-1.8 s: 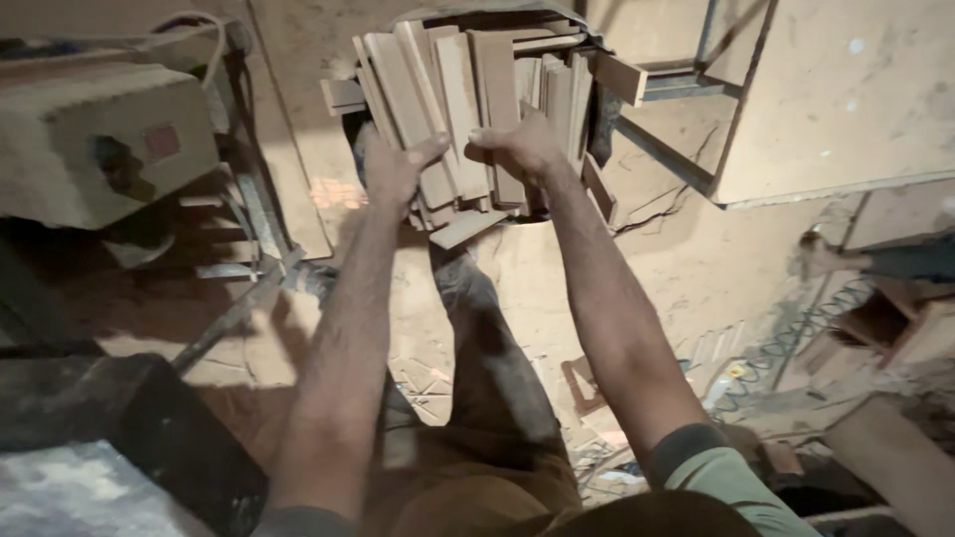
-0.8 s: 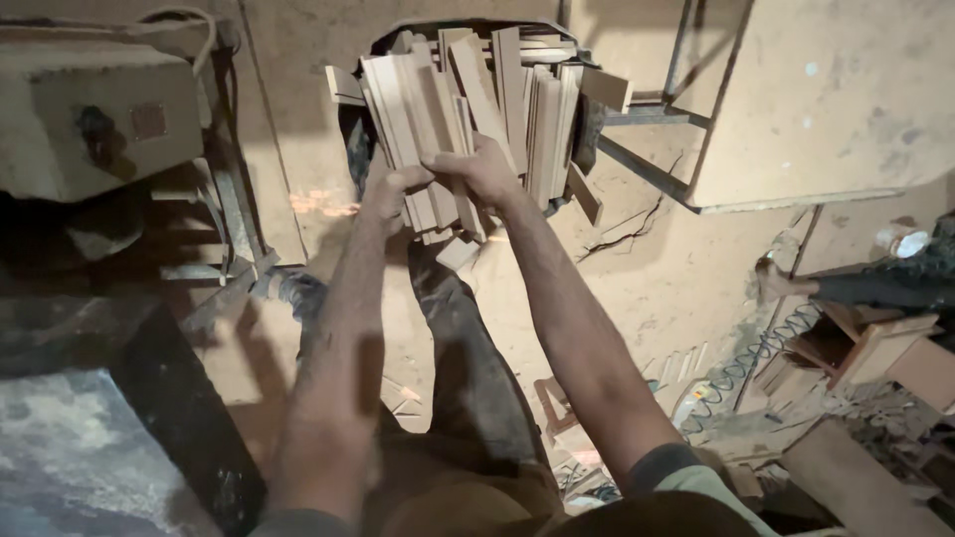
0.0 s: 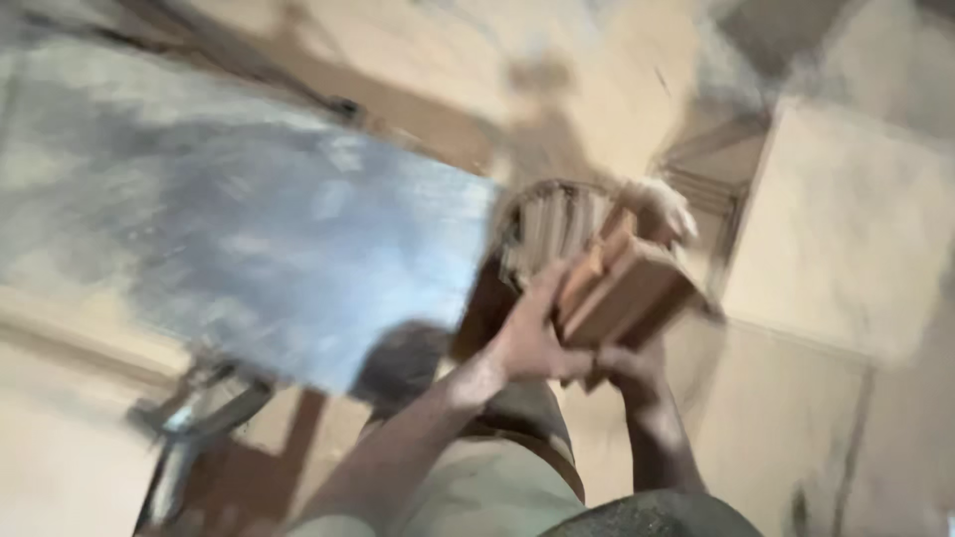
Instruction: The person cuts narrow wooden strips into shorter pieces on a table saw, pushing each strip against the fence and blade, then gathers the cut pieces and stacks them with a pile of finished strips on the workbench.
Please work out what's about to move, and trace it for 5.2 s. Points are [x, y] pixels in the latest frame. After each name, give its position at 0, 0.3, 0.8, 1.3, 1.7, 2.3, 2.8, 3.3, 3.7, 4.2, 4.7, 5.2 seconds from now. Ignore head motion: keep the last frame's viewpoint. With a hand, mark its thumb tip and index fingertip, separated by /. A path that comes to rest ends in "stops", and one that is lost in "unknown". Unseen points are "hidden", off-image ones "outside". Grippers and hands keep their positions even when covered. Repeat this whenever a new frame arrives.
bundle of wooden strips: [624, 283] [397, 317] [350, 251] [348, 286] [337, 289] [355, 277] [349, 268] [345, 268] [338, 264] [336, 254] [339, 256] [338, 247]
left hand: [596, 360]/[578, 255] [382, 363]/[373, 264] [364, 255]/[350, 203] [319, 288]/[346, 265] [313, 303]/[339, 267] [332, 287]/[348, 253] [342, 286]/[355, 253] [339, 287]/[363, 255] [333, 292]/[305, 267] [349, 251]/[267, 229] [351, 254]/[298, 242] [289, 275]/[298, 266]
right hand: [589, 349]/[583, 276] [448, 337]/[406, 264] [360, 240]/[363, 188] [371, 241]/[363, 219] [379, 226]/[361, 245] [408, 231]/[394, 238] [393, 251]/[414, 177] [402, 276]/[406, 186] [412, 232]/[400, 174] [383, 264]/[365, 209] [380, 273]/[366, 214] [347, 301]/[365, 215]

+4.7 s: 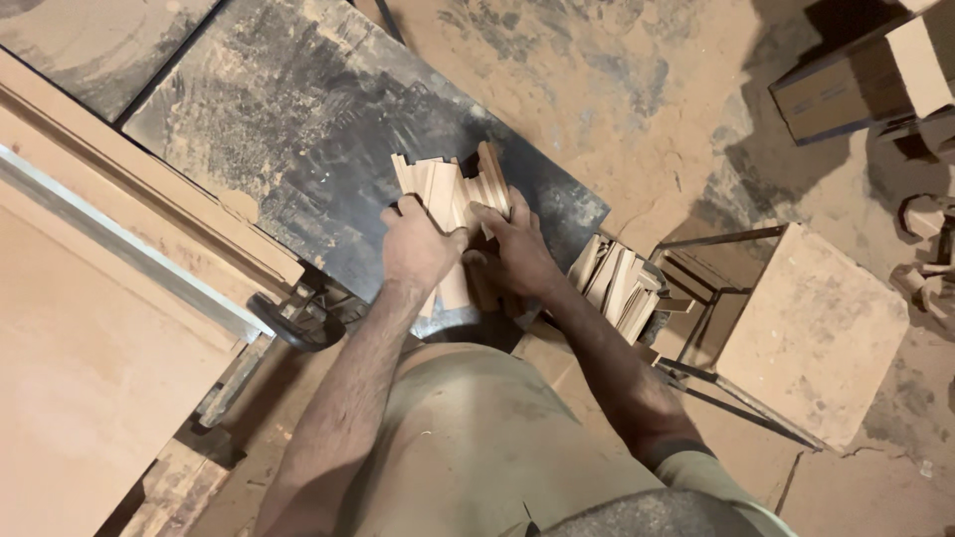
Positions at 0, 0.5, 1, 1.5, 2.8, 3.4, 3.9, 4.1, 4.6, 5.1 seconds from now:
flat wooden strip: hidden [380, 247] [409, 253] [307, 284] [152, 252] outside outside stops
flat wooden strip: hidden hidden hidden hidden hidden hidden hidden [406, 233] [163, 343] [199, 292]
left hand: [460, 233]/[413, 211] [391, 237]/[395, 233] [423, 237]/[425, 238] [313, 268]/[317, 243] [196, 238]/[169, 221] outside [427, 217]/[407, 220] [431, 228]/[424, 228] [183, 312]/[178, 318] [222, 281]/[198, 264]
right hand: [470, 259]/[476, 205] [438, 274]/[475, 207] [438, 271]/[483, 187] [439, 267]/[483, 179] [473, 262]/[497, 172] [479, 281]/[511, 186] [453, 272]/[486, 175] [447, 264]/[475, 174] [427, 254]/[457, 167] [441, 253]/[458, 161]

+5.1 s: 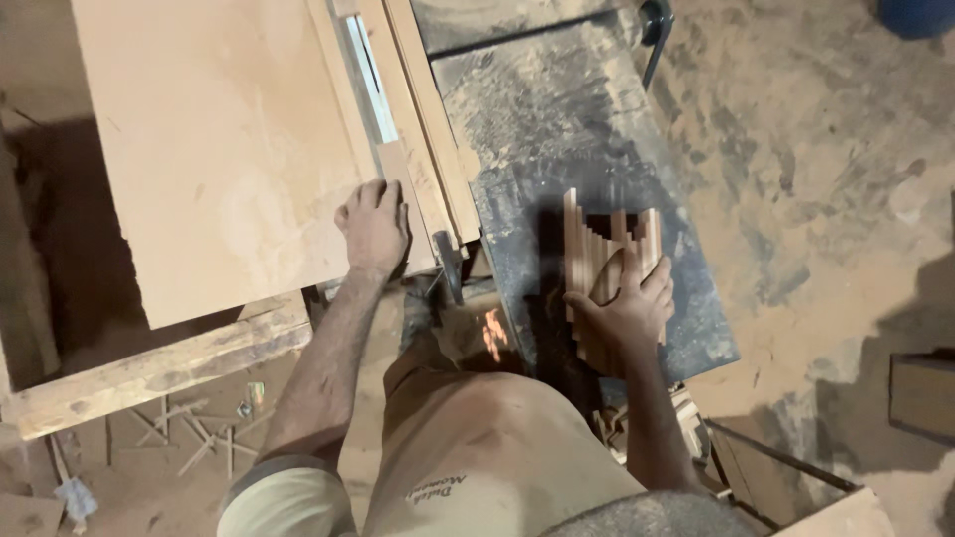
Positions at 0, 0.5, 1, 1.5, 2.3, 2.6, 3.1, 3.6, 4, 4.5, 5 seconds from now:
flat wooden strip: [404, 206] [384, 136] outside outside outside outside outside hidden hidden hidden hidden
flat wooden strip: hidden hidden hidden [570, 240] [375, 195] [406, 195] [388, 134] outside outside stops
flat wooden strip: hidden hidden hidden hidden hidden hidden hidden hidden hidden [552, 250] [386, 210]
left hand: [404, 207]/[397, 184] [393, 154]/[387, 132] [345, 1]/outside [582, 249]/[557, 260] [390, 175]/[383, 179] [403, 192]/[396, 172] [391, 142]/[385, 118] outside [550, 220]/[546, 217] [542, 231]/[535, 247] [385, 175]/[376, 183]
right hand: [569, 299]/[633, 243] [583, 321]/[642, 269] [571, 313]/[637, 266] [564, 306]/[632, 260] [566, 278]/[622, 239] [570, 286]/[627, 243] [582, 307]/[633, 262] [567, 298]/[629, 264] [560, 295]/[626, 254] [563, 291]/[616, 238] [563, 277]/[618, 230]

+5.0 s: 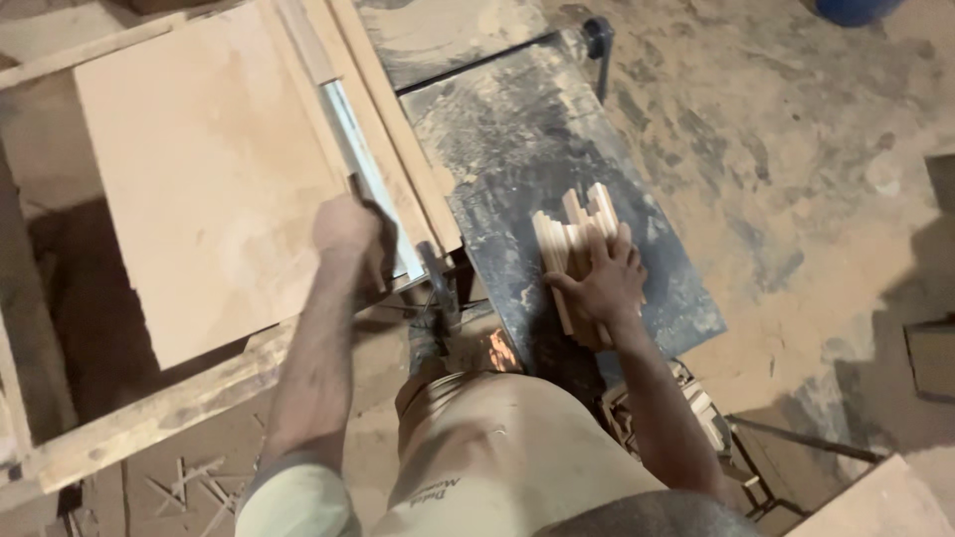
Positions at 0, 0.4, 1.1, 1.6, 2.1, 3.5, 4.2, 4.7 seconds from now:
flat wooden strip: [366, 231] [387, 221] [332, 96] [310, 39] [310, 39] [310, 39] hidden hidden
flat wooden strip: hidden hidden hidden hidden [549, 258] [391, 216] [309, 56] [307, 32]
left hand: [366, 206]/[359, 215] [394, 231]/[385, 213] [351, 123]/[343, 105] [413, 106]/[417, 120] [560, 237]/[541, 240] [393, 217]/[382, 196] [316, 33]/[305, 18] [562, 244]/[547, 245]
right hand: [547, 277]/[592, 226] [555, 288]/[598, 233] [568, 306]/[611, 253] [548, 295]/[603, 248] [561, 290]/[602, 236] [565, 296]/[604, 242] [554, 303]/[605, 255] [560, 301]/[606, 242]

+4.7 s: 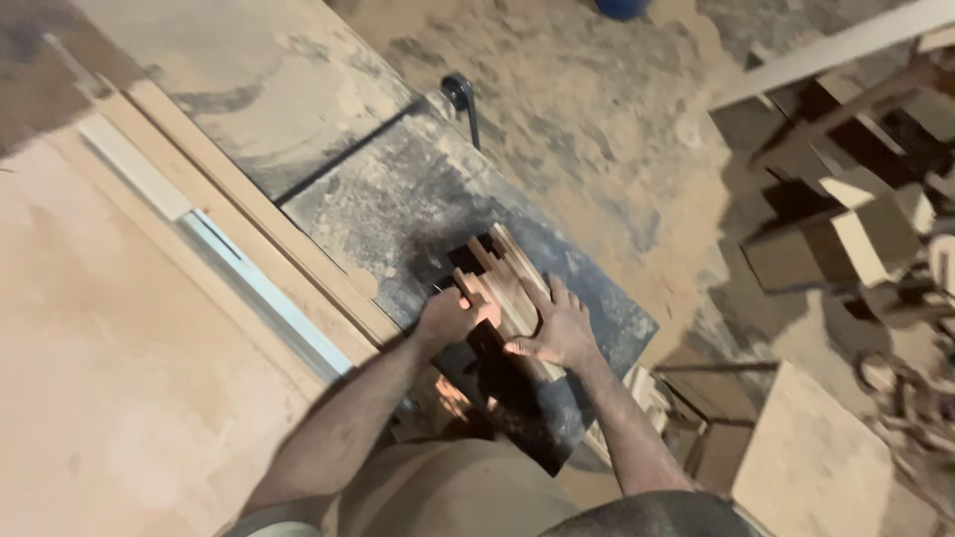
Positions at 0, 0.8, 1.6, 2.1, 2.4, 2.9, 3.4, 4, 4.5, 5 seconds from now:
flat wooden strip: [480, 310] [304, 365] [230, 258] [123, 156] [152, 194] [152, 194] [152, 194] [152, 194] hidden hidden
flat wooden strip: hidden hidden hidden hidden hidden [442, 295] [288, 353] [289, 315] [151, 192] hidden
left hand: [490, 294]/[474, 298] [263, 336]/[245, 323] [242, 259]/[221, 241] [133, 132]/[116, 124] [463, 290]/[439, 292] [434, 290]/[434, 292] [291, 336]/[295, 346] [288, 321]/[271, 299] [148, 174]/[129, 154] [263, 387]/[201, 359]
right hand: [509, 350]/[528, 279] [492, 320]/[511, 264] [510, 342]/[528, 280] [499, 343]/[527, 283] [495, 336]/[522, 270] [487, 322]/[506, 267] [487, 318]/[507, 261] [506, 337]/[525, 276] [511, 344]/[538, 289] [510, 336]/[539, 282]

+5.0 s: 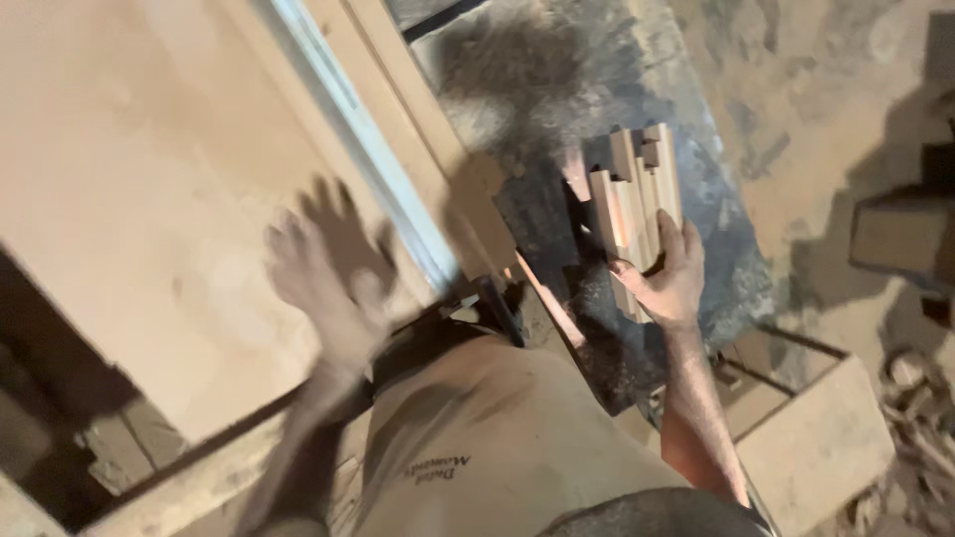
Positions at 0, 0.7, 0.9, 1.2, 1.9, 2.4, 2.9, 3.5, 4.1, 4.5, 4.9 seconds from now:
flat wooden strip: hidden hidden hidden hidden [572, 211] [384, 247] [412, 204] [385, 167] outside outside outside
left hand: [368, 265]/[309, 218] [169, 448]/[144, 498] [353, 341]/[295, 346] [402, 332]/[353, 313] [589, 223]/[570, 218] [392, 255]/[376, 243] [432, 230]/[409, 191] [412, 206]/[379, 148] outside [594, 213]/[562, 210] [555, 176]/[551, 179]
right hand: [613, 266]/[668, 216] [608, 230]/[653, 174] [607, 231]/[655, 174] [606, 235]/[646, 183] [606, 256]/[646, 187] [600, 241]/[638, 183] [611, 249]/[646, 192] [612, 269]/[651, 210] [605, 274]/[650, 214] [598, 262]/[646, 202] [600, 241]/[643, 188]

